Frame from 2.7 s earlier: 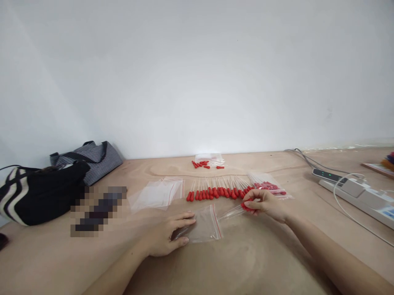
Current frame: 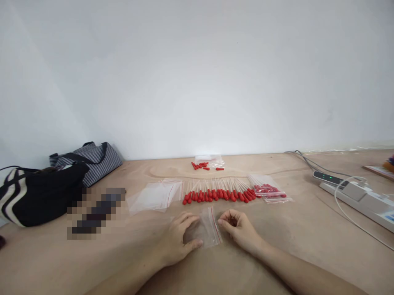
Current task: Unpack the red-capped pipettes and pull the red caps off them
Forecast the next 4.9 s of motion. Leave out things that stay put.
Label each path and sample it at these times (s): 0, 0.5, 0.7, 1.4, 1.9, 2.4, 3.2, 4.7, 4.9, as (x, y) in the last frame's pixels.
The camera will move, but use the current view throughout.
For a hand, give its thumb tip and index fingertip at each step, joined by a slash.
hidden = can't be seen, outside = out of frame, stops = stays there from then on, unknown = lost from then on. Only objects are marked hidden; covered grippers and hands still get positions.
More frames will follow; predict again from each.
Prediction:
clear zip bag: (196, 229) (161, 197) (159, 195) (157, 193) stops
clear zip bag: (264, 185) (264, 185) (264, 185) (264, 185) (263, 185) (251, 186) (203, 244) (198, 249) (197, 249)
left hand: (201, 239)/(201, 225) (169, 200)/(168, 203) (163, 192)/(165, 187) (173, 195)/(172, 186) (169, 195)/(169, 187) (172, 194)/(173, 187) (206, 227)/(214, 213) (214, 221)/(216, 228) (215, 221)/(216, 228)
right hand: (218, 221)/(222, 225) (218, 222)/(222, 227) (218, 224)/(221, 228) (244, 193)/(243, 194) (266, 192)/(260, 189) (269, 177)/(266, 179) (220, 220)/(219, 212) (226, 234)/(224, 239) (226, 234)/(227, 241)

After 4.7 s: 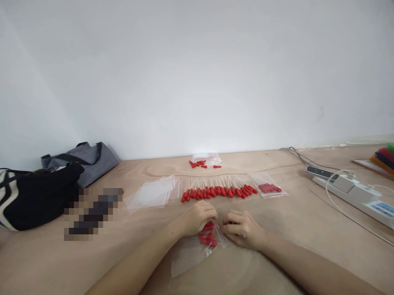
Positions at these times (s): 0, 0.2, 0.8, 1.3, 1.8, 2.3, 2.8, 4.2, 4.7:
left hand: (213, 218)/(215, 224) (213, 217)/(215, 224) (216, 217)/(220, 223) (213, 217)/(218, 225) (217, 218)/(218, 223) (215, 216)/(217, 220) (218, 219)/(218, 223) (214, 212)/(218, 215) (215, 210)/(213, 215)
right hand: (225, 229)/(222, 234) (224, 229)/(225, 235) (226, 226)/(225, 231) (225, 225)/(226, 232) (226, 225)/(224, 230) (225, 225)/(226, 231) (225, 226)/(225, 231) (225, 225)/(224, 227) (219, 213)/(224, 225)

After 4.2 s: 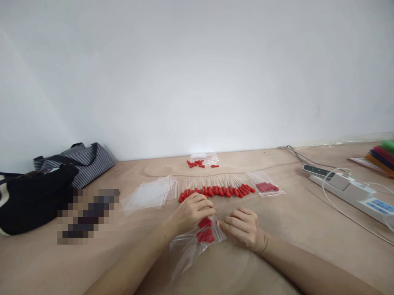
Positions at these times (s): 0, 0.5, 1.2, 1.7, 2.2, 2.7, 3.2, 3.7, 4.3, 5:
clear zip bag: (195, 244) (196, 242) (198, 242) (199, 243) (198, 243) (198, 245) (207, 235) (205, 230) (206, 229) (206, 226)
left hand: (211, 212)/(215, 216) (212, 211)/(210, 215) (210, 209)/(216, 213) (212, 213)/(212, 218) (211, 212)/(212, 220) (213, 218)/(210, 223) (202, 258)/(203, 216) (201, 236)/(209, 216) (200, 234)/(208, 215) (201, 236)/(206, 214)
right hand: (222, 226)/(221, 227) (216, 213)/(222, 226) (212, 224)/(219, 227) (213, 221)/(219, 225) (219, 219)/(215, 220) (217, 227)/(222, 231) (230, 225)/(223, 226) (219, 225)/(214, 220) (220, 240)/(213, 226) (221, 227)/(218, 220)

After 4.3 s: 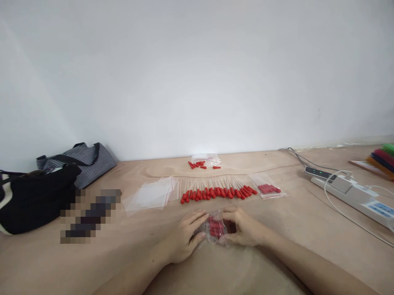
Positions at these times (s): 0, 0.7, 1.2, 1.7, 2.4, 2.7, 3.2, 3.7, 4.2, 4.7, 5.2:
bunch of red-capped pipettes: (213, 225) (218, 220) (238, 208) (247, 185) stops
bunch of red-capped pipettes: hidden hidden (212, 223) (212, 223) (212, 223) (212, 223) (213, 223) (217, 223) (219, 227) (225, 225) (236, 206)
right hand: (223, 241)/(215, 227) (223, 228)/(220, 221) (244, 207)/(246, 204) (245, 186)/(248, 186) (229, 221)/(227, 221) (227, 221)/(222, 221) (220, 233)/(212, 218) (226, 233)/(221, 223) (226, 232)/(224, 228) (229, 232)/(226, 229) unknown

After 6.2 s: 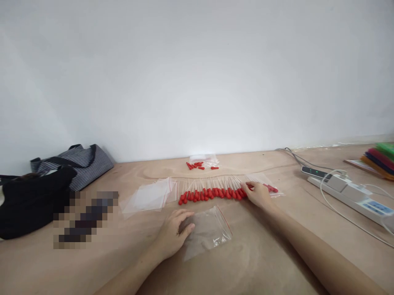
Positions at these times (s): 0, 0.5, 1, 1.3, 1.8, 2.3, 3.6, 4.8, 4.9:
clear zip bag: (204, 233) (198, 238) (155, 199) (156, 195) (150, 195) stops
clear zip bag: (265, 184) (265, 184) (258, 184) (260, 186) (261, 185) (268, 184) (206, 231) (199, 232) (200, 232)
left hand: (193, 225)/(196, 216) (189, 231)/(186, 229) (153, 194)/(148, 190) (148, 189)/(149, 184) (168, 197)/(169, 189) (163, 195)/(163, 183) (200, 240)/(205, 222) (217, 217)/(217, 223) (217, 217)/(218, 224)
right hand: (242, 185)/(243, 187) (249, 191)/(245, 188) (255, 186)/(254, 187) (267, 183)/(266, 183) (264, 184)/(270, 183) (275, 182)/(274, 187) (222, 228)/(228, 227) (227, 225)/(223, 227) (223, 225)/(222, 228)

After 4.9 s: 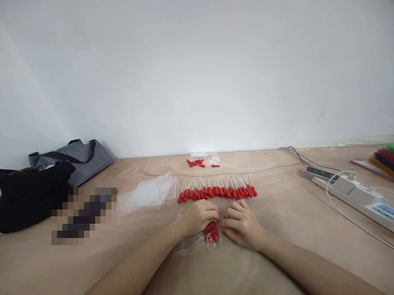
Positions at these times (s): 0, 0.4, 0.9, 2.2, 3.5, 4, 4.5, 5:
clear zip bag: (198, 236) (200, 236) (204, 240) (206, 232) hidden (209, 231) stops
bunch of red-capped pipettes: hidden hidden hidden (215, 229) (231, 186) (233, 191) stops
left hand: (217, 217)/(218, 224) (217, 216)/(217, 224) (213, 223)/(217, 212) (204, 244)/(209, 218) unknown
right hand: (223, 225)/(221, 228) (226, 223)/(229, 233) (230, 226)/(227, 228) (220, 244)/(219, 232) (228, 185)/(226, 185) (231, 193)/(227, 186) (224, 227)/(223, 226) (218, 248)/(220, 231)

